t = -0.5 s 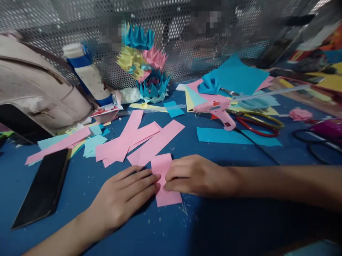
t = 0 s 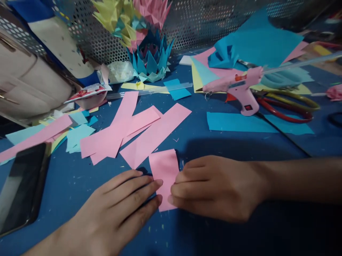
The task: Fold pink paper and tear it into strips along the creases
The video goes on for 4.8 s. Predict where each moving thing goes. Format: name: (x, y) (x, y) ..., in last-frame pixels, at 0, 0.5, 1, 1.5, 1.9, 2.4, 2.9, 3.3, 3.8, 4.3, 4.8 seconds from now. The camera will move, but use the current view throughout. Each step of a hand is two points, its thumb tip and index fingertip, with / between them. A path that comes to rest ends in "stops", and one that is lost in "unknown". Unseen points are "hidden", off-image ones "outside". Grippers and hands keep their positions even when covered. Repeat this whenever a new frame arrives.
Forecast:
pink paper strip with creases: (165, 178) (166, 178) (165, 179) (166, 180) (166, 180) (166, 180) (166, 180) (166, 180) (169, 178) (169, 180) (169, 185)
left hand: (144, 213)/(163, 200) (143, 210)/(163, 203) (142, 218)/(163, 204) (142, 222)/(163, 202) (143, 227)/(163, 203) (145, 229)/(163, 204) (146, 229)/(163, 203) (146, 231)/(163, 209) (150, 228)/(168, 205) (150, 234)/(170, 208) (152, 229)/(170, 208)
right hand: (182, 205)/(180, 205) (180, 205)/(181, 207) (184, 207)/(176, 201) (184, 194)/(177, 195) (184, 193)/(176, 194) (183, 194)/(176, 195) (184, 194)/(175, 194) (184, 193)/(176, 195) (174, 167)/(170, 160) (173, 165)/(165, 153) (162, 166)/(149, 153)

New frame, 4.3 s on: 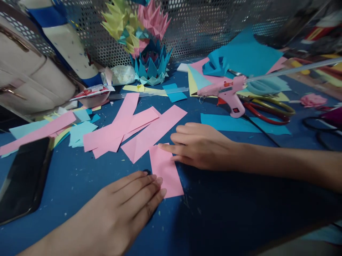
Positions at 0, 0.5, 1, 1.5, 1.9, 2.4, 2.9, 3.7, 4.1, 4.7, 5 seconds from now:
pink paper strip with creases: (166, 171) (166, 175) (166, 172) (167, 192) (166, 190) (170, 168) (176, 153) (175, 152) (172, 145) (171, 138) (171, 138)
left hand: (149, 214)/(167, 194) (151, 209)/(167, 194) (148, 208)/(168, 196) (136, 177)/(156, 179) (164, 170)/(157, 158) (179, 167)/(168, 157) (182, 143)/(163, 144) (170, 140)/(171, 133) (174, 149)/(170, 121) (173, 145)/(163, 121) (172, 146)/(164, 122)
right hand: (170, 157)/(163, 148) (160, 159)/(148, 148) (179, 152)/(170, 143) (160, 160)/(165, 151) (174, 173)/(181, 158) (180, 162)/(202, 158) (193, 137)/(191, 142) (187, 140)/(178, 147) (184, 140)/(174, 125) (180, 142)/(176, 126) (180, 142)/(178, 125)

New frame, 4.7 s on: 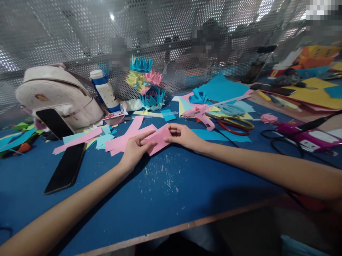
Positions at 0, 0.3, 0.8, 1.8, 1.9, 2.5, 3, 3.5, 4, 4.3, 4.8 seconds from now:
pink paper strip with creases: (159, 140) (159, 140) (159, 140) (160, 140) (160, 140) (160, 138) (159, 139) (162, 141) (163, 142) (162, 142) (167, 154)
left hand: (159, 143)/(156, 131) (159, 144)/(156, 132) (158, 143)/(156, 132) (157, 144)/(156, 142) (157, 144)/(156, 141) (155, 141)/(154, 139) (155, 141)/(154, 137) (158, 143)/(156, 142) (157, 144)/(154, 136) (156, 140)/(148, 143) (161, 150)/(160, 144)
right hand: (163, 141)/(163, 133) (164, 142)/(164, 133) (164, 139)/(167, 135) (166, 131)/(168, 134) (166, 133)/(165, 134) (167, 130)/(168, 139) (164, 136)/(176, 140) (165, 137)/(177, 143) (169, 129)/(172, 141) (170, 129)/(163, 134) (164, 148)/(164, 150)

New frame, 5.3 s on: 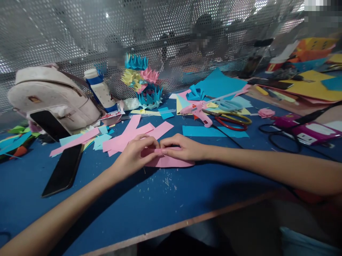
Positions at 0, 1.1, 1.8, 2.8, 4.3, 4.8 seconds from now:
pink paper strip with creases: (166, 159) (162, 158) (160, 157) (156, 159) (145, 162) (146, 156)
short pink paper piece: hidden hidden hidden hidden (171, 151) (156, 146)
left hand: (161, 151)/(160, 153) (161, 150)/(159, 151) (162, 153)/(149, 157) (156, 152)/(148, 162) (147, 149)/(136, 159) (146, 144)/(151, 145)
right hand: (161, 153)/(166, 157) (162, 153)/(167, 157) (160, 150)/(164, 153) (157, 151)/(162, 153) (161, 139)/(173, 146) (162, 149)/(151, 147)

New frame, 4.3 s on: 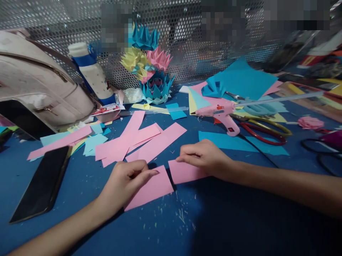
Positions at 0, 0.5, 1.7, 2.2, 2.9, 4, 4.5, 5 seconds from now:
pink paper strip with creases: (151, 188) (153, 182) (167, 173) (168, 177) (168, 174) (169, 181) (170, 179) (167, 171)
short pink paper piece: (187, 171) (168, 168) (177, 158) stops
left hand: (155, 168)/(138, 181) (155, 162)/(160, 163) (166, 169)/(159, 148) (166, 170)/(159, 168) (168, 174)/(160, 171) (168, 174)/(161, 182) (167, 174)/(160, 180) (165, 168)/(158, 174)
right hand: (174, 154)/(188, 162) (178, 173)/(161, 169) (171, 179)/(176, 168) (172, 188)/(176, 169) (172, 184)/(179, 169) (173, 173)/(182, 176) (172, 170)/(180, 172) (172, 176)/(186, 179)

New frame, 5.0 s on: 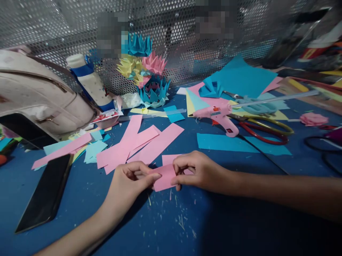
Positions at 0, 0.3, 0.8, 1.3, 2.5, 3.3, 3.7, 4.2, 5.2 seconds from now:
pink paper strip with creases: (165, 177) (164, 176) (160, 169) (158, 178) (175, 177) (165, 182) (168, 180) (167, 174) (168, 177)
left hand: (162, 174)/(156, 180) (160, 173)/(154, 179) (162, 174)/(154, 160) (165, 178)/(155, 179) (168, 188)/(176, 194) (170, 185)/(164, 178) (171, 185)/(163, 197) (167, 181)/(165, 196) (166, 178)/(169, 196)
right hand: (169, 181)/(183, 184) (170, 182)/(182, 187) (170, 169)/(168, 162) (174, 176)/(176, 184) (173, 183)/(163, 156) (169, 182)/(170, 180) (169, 172)/(174, 172) (171, 184)/(174, 171) (170, 184)/(170, 166)

